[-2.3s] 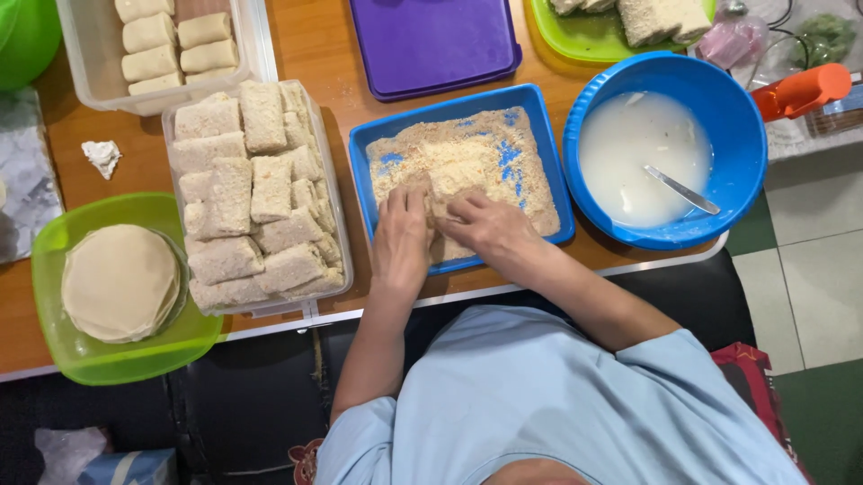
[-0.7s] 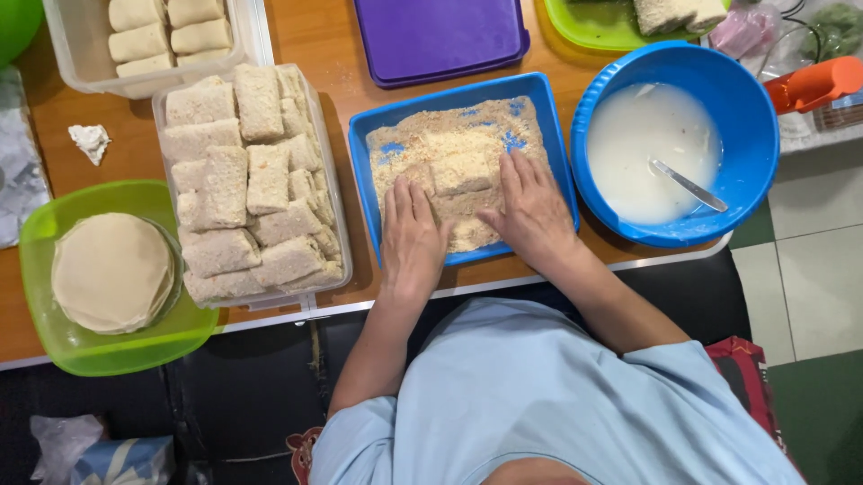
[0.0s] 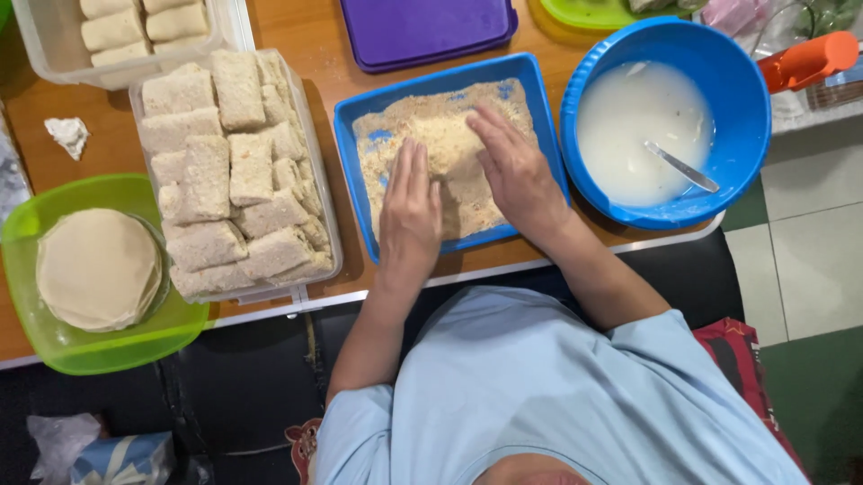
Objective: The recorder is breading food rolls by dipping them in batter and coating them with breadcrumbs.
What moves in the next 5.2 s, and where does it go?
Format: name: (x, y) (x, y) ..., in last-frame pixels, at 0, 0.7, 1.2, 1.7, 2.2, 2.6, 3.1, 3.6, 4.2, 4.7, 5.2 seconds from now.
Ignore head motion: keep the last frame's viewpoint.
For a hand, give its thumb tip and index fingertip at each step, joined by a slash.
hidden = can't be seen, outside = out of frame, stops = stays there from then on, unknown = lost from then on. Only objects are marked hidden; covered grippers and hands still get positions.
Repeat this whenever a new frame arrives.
breadcrumb-coated food roll: (449, 151) (453, 162) (453, 162) (439, 165) (457, 166) (457, 166) (455, 168) (458, 162) (458, 162) (451, 167) (460, 164)
left hand: (434, 182)/(421, 145) (448, 213)/(405, 156) (417, 195)/(411, 170) (422, 194)/(415, 146) (450, 233)/(409, 161) (421, 199)/(411, 166) (443, 195)/(440, 152) (450, 203)/(423, 156) (427, 199)/(421, 172) (438, 197)/(427, 159) (440, 215)/(422, 154)
right hand: (481, 158)/(473, 120) (479, 204)/(495, 135) (489, 172)/(489, 160) (448, 190)/(436, 150) (484, 223)/(496, 155) (500, 183)/(494, 175) (467, 188)/(462, 143) (475, 192)/(488, 133) (488, 173)/(485, 161) (462, 182)/(455, 145) (448, 190)/(460, 146)

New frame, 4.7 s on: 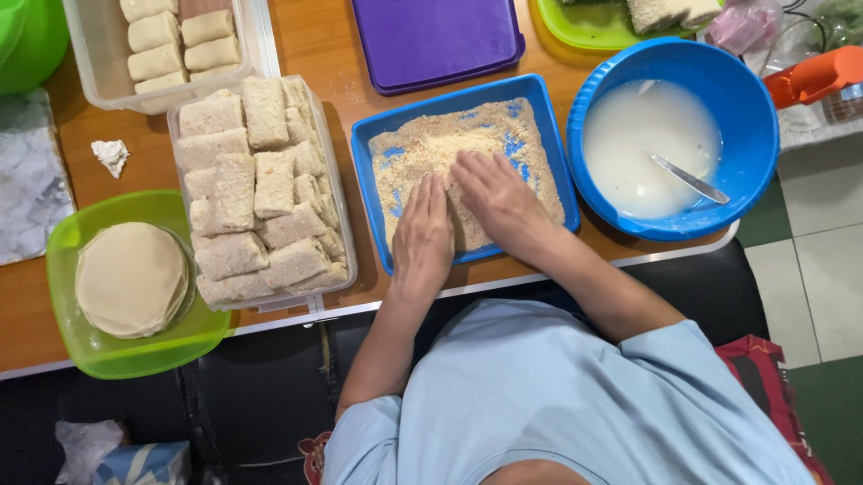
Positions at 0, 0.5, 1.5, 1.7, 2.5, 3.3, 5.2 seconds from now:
breadcrumb-coated food roll: (454, 182) (463, 180) (477, 174) (468, 154) (451, 159) (486, 141) hidden
left hand: (443, 211)/(432, 175) (445, 229)/(427, 170) (460, 214)/(441, 163) (471, 204)/(444, 150) (462, 190)/(446, 155) (462, 186)/(452, 154) (466, 195)/(452, 162)
right hand: (465, 196)/(457, 162) (452, 204)/(463, 163) (475, 191)/(477, 160) (463, 176)/(466, 145) (488, 151)/(486, 149) (489, 142)/(481, 121) (661, 74)/(663, 55)

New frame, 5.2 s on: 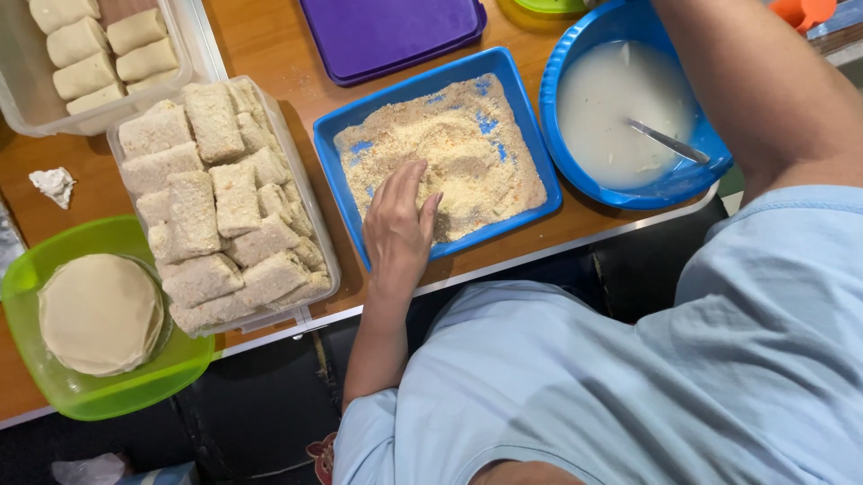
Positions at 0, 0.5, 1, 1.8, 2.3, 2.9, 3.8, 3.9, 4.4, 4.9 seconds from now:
left hand: (439, 195)/(420, 162) (440, 194)/(423, 158) (427, 184)/(409, 142) (410, 206)/(415, 161) (414, 205)/(419, 161) (451, 210)/(444, 208) (452, 212)/(424, 162) (453, 215)/(427, 166) (453, 221)/(438, 182) (439, 215)/(440, 181)

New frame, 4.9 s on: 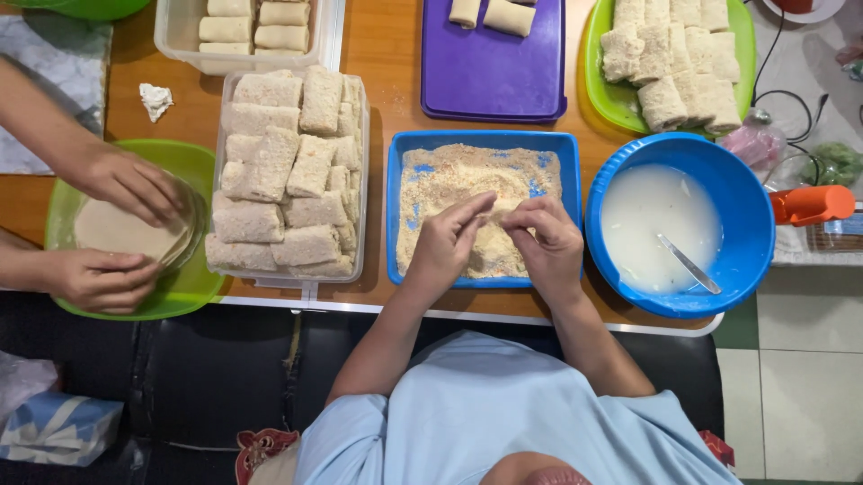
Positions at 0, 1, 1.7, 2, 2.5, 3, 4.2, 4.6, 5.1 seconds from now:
left hand: (483, 220)/(495, 191) (485, 227)/(472, 231) (490, 224)/(486, 222) (494, 227)/(492, 223) (496, 224)/(486, 220) (490, 221)/(493, 211) (508, 239)/(509, 232) (508, 233)/(501, 223) (486, 221)/(497, 192)
right hand: (504, 226)/(505, 217) (492, 234)/(515, 234) (503, 226)/(505, 219) (504, 225)/(510, 222) (510, 221)/(504, 213) (500, 227)/(502, 218) (499, 233)/(488, 199) (505, 229)/(501, 201) (521, 219)/(507, 199)

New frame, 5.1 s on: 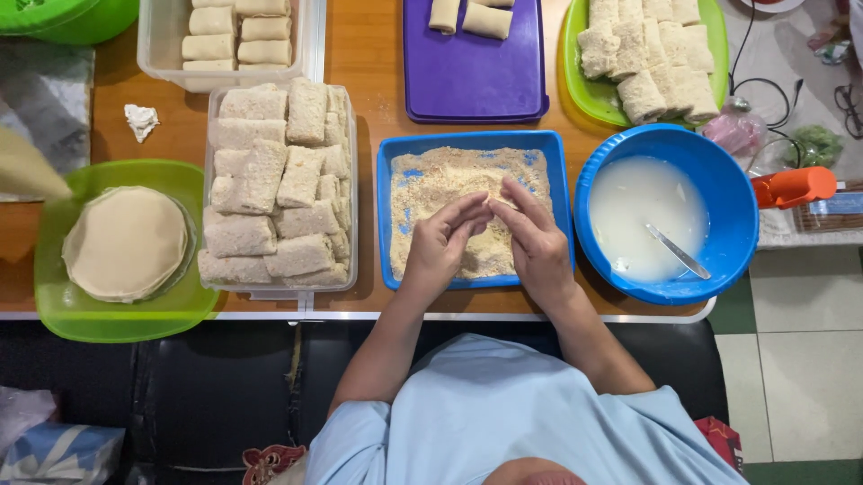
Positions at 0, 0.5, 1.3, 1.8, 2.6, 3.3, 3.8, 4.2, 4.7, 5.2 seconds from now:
left hand: (475, 225)/(484, 196) (463, 232)/(472, 181) (461, 219)/(459, 170) (486, 227)/(484, 206) (494, 231)/(491, 207) (503, 237)/(493, 229) (497, 227)/(484, 227) (487, 218)/(478, 219) (490, 225)/(481, 223) (484, 225)/(486, 216)
right hand: (509, 221)/(493, 202) (459, 264)/(475, 195) (464, 256)/(465, 204) (489, 226)/(495, 219) (506, 211)/(497, 196) (531, 218)/(505, 195) (536, 213)/(517, 193) (509, 226)/(498, 210) (490, 228)/(499, 223) (495, 219)/(496, 207)

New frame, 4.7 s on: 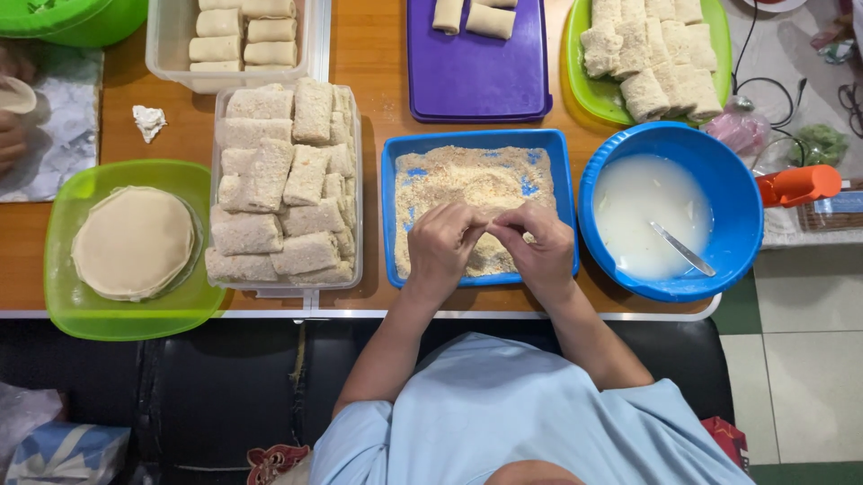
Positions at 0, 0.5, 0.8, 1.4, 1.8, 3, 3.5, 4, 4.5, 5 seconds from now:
left hand: (490, 224)/(480, 222) (484, 224)/(486, 215) (487, 225)/(482, 214) (486, 225)/(482, 197) (479, 220)/(477, 176) (498, 242)/(473, 169) (488, 230)/(465, 168) (485, 225)/(468, 171) (491, 228)/(481, 180) (500, 238)/(495, 189)
right hand: (490, 227)/(499, 221) (494, 218)/(496, 206) (499, 217)/(490, 208) (483, 227)/(507, 227) (483, 225)/(497, 226) (476, 233)/(470, 216) (481, 226)/(473, 210) (485, 221)/(484, 212) (471, 232)/(465, 205) (478, 232)/(487, 229)

